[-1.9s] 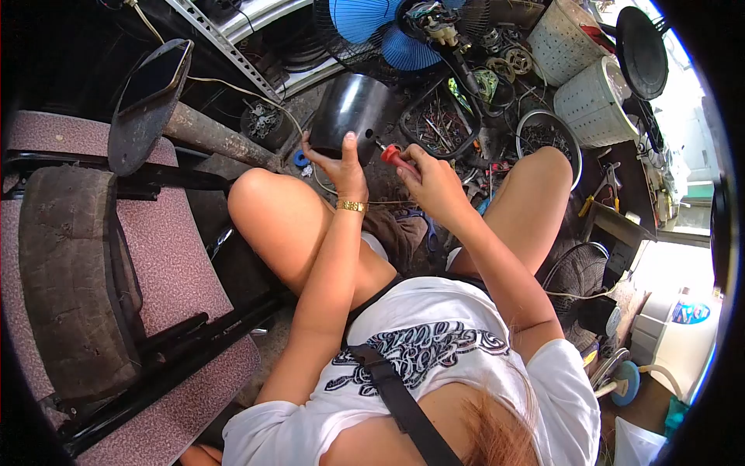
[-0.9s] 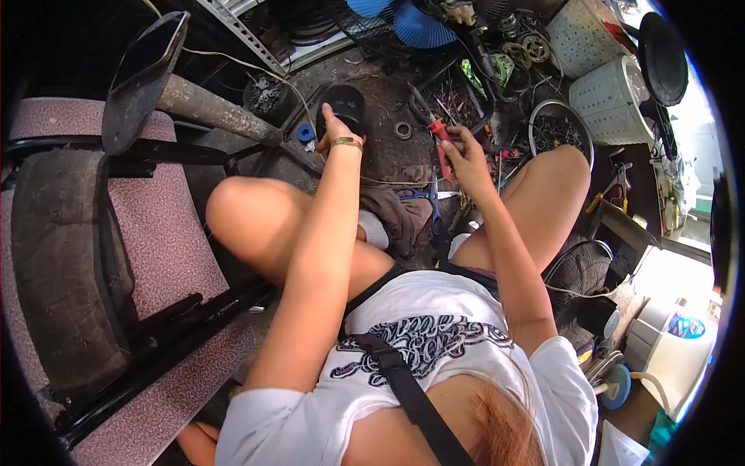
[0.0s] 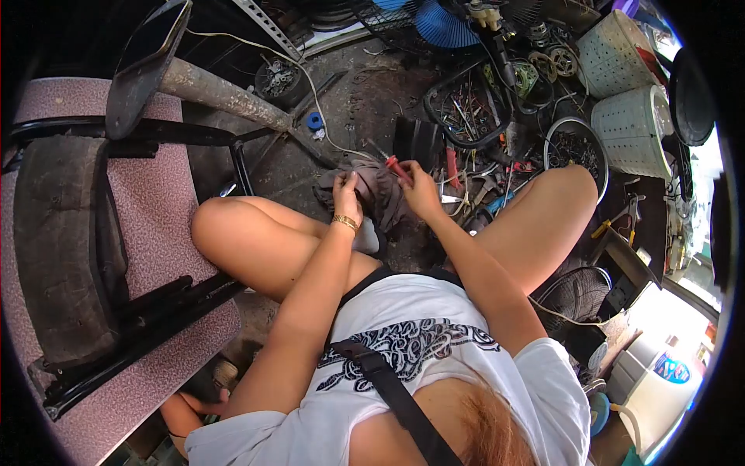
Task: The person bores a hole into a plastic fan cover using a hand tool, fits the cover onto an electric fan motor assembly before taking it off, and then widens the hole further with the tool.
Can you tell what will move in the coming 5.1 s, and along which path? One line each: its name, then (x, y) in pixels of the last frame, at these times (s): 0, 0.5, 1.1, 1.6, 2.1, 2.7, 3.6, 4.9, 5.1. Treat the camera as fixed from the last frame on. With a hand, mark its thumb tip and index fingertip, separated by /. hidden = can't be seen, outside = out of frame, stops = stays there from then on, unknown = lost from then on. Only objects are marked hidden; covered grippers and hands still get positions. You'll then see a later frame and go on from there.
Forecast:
black plastic fan motor cover: (418, 144) (418, 144) (418, 144) (418, 144) (418, 144) (418, 144) (418, 144) (442, 119) (405, 117)
red-handled soldering iron: (393, 164) (374, 183) (382, 177) (379, 185) (381, 172) (377, 181) (378, 180) (502, 114) (510, 116)
brown cloth rag: (370, 191) (360, 196) (361, 198) (360, 201) (358, 196) (363, 197) (367, 194) (392, 206) (392, 206)
left hand: (353, 172)/(349, 170) (361, 175)/(364, 173) (349, 172)/(348, 174) (365, 177)/(369, 172) (349, 171)/(357, 166) (362, 170)/(356, 166) (358, 171)/(361, 165) (389, 110)/(415, 108) (371, 104)/(398, 92)
right hand: (401, 180)/(404, 166) (391, 195)/(383, 184) (390, 188)/(390, 180) (387, 187)/(386, 190) (389, 177)/(386, 184) (383, 191)/(389, 182) (388, 180)/(380, 190) (475, 128)/(476, 107) (476, 125)/(480, 107)

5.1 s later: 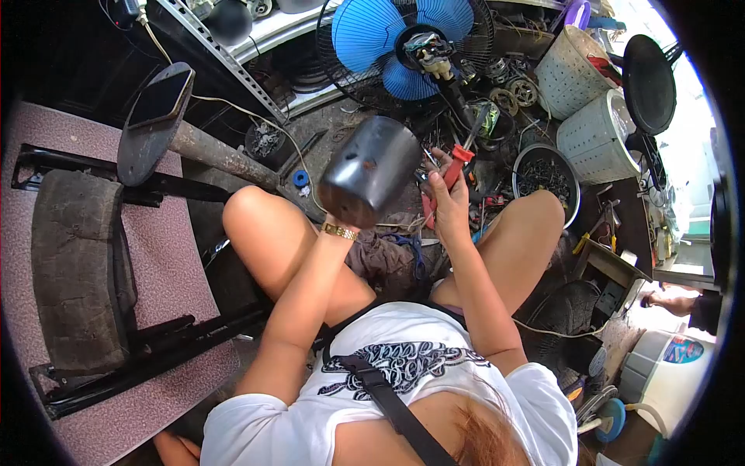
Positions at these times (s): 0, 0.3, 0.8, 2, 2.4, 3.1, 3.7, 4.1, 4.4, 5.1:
black plastic fan motor cover: (370, 170) (387, 177) (388, 206) (344, 182) stops
red-handled soldering iron: (461, 156) (456, 156) (447, 143) (389, 202) (385, 201) (376, 205) (372, 199) stops
left hand: (345, 161)/(367, 148) (360, 163)/(389, 153) (378, 159)/(367, 171) (344, 138)/(329, 155) (345, 139)/(331, 153) (343, 138)/(326, 154) (342, 136)/(324, 153) (345, 137)/(326, 155) (345, 138)/(326, 156) (345, 139)/(332, 151)
right hand: (430, 169)/(436, 153) (426, 172)/(428, 162) (411, 173)/(424, 160) (413, 215)/(403, 199) (406, 214)/(398, 198) (391, 218)/(391, 203) (386, 211)/(381, 195) stops

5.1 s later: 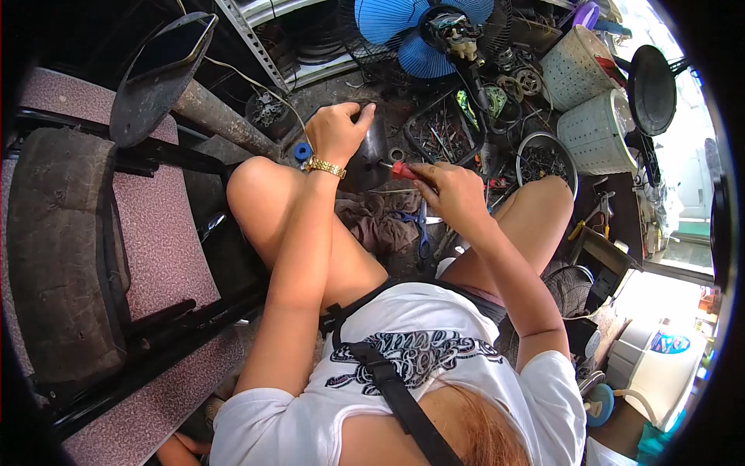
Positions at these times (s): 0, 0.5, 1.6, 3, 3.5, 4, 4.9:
black plastic fan motor cover: (365, 149) (365, 149) (362, 147) (360, 147) (359, 147) (357, 148) (359, 132)
red-handled soldering iron: (400, 170) (401, 172) (410, 177) (408, 178) (408, 178) (407, 178) (411, 148)
left hand: (374, 106)/(356, 118) (375, 104)/(353, 118) (369, 103)/(348, 121) (365, 102)/(344, 119) (364, 102)/(343, 119) (363, 102)/(341, 120) (386, 123)/(336, 115)
right hand: (419, 183)/(416, 168) (415, 184)/(415, 170) (425, 190)/(424, 175) (423, 193)/(426, 177) (423, 192)/(425, 177) (423, 191)/(425, 177) (424, 173)/(427, 156)

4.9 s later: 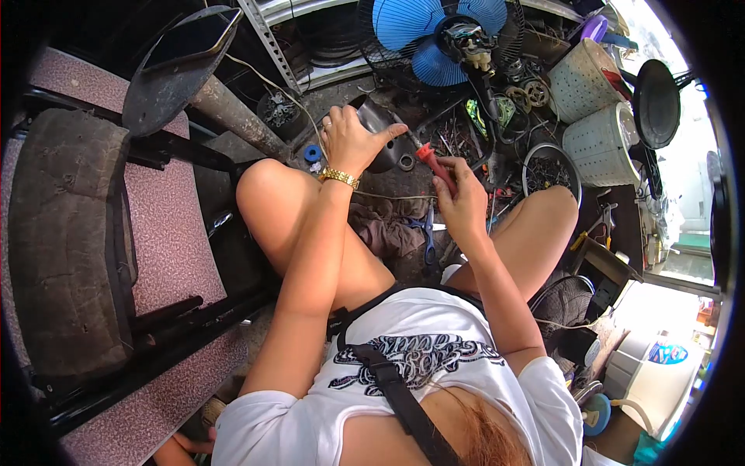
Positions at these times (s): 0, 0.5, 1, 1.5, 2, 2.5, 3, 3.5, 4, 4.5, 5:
black plastic fan motor cover: (375, 136) (375, 141) (366, 151) (357, 167) (361, 173) (363, 177) stops
red-handled soldering iron: (427, 154) (428, 156) (442, 174) (426, 193) (422, 196) (411, 197) (408, 203) stops
left hand: (403, 129)/(352, 118) (394, 125)/(347, 120) (359, 101)/(342, 119) (368, 121)/(348, 128) (382, 135)/(368, 131) (389, 140)/(376, 137) (391, 153)/(381, 147) stops
right hand: (438, 179)/(443, 162) (441, 181)/(446, 166) (456, 191)/(457, 175) (444, 206)/(441, 192) (439, 208)/(434, 193) (422, 204)/(423, 193) (415, 208)/(419, 203) stops

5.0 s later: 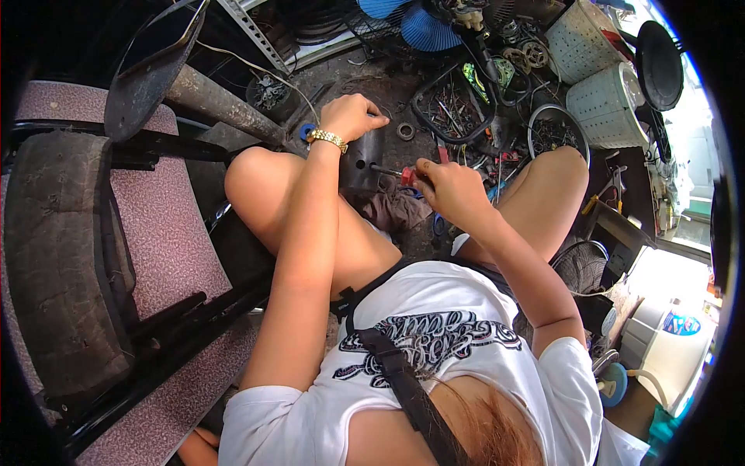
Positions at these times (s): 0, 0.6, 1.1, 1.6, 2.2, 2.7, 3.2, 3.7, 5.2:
red-handled soldering iron: (409, 176) (409, 176) (411, 176) (411, 174) (414, 174) (412, 182) (401, 187) stops
right hand: (417, 182)/(419, 172) (418, 181)/(423, 171) (423, 182)/(424, 174) (426, 184)/(422, 173) (426, 185)/(424, 174) (424, 190)/(424, 183) (409, 194)/(412, 188) (410, 197)/(416, 191) (410, 200)/(413, 192)

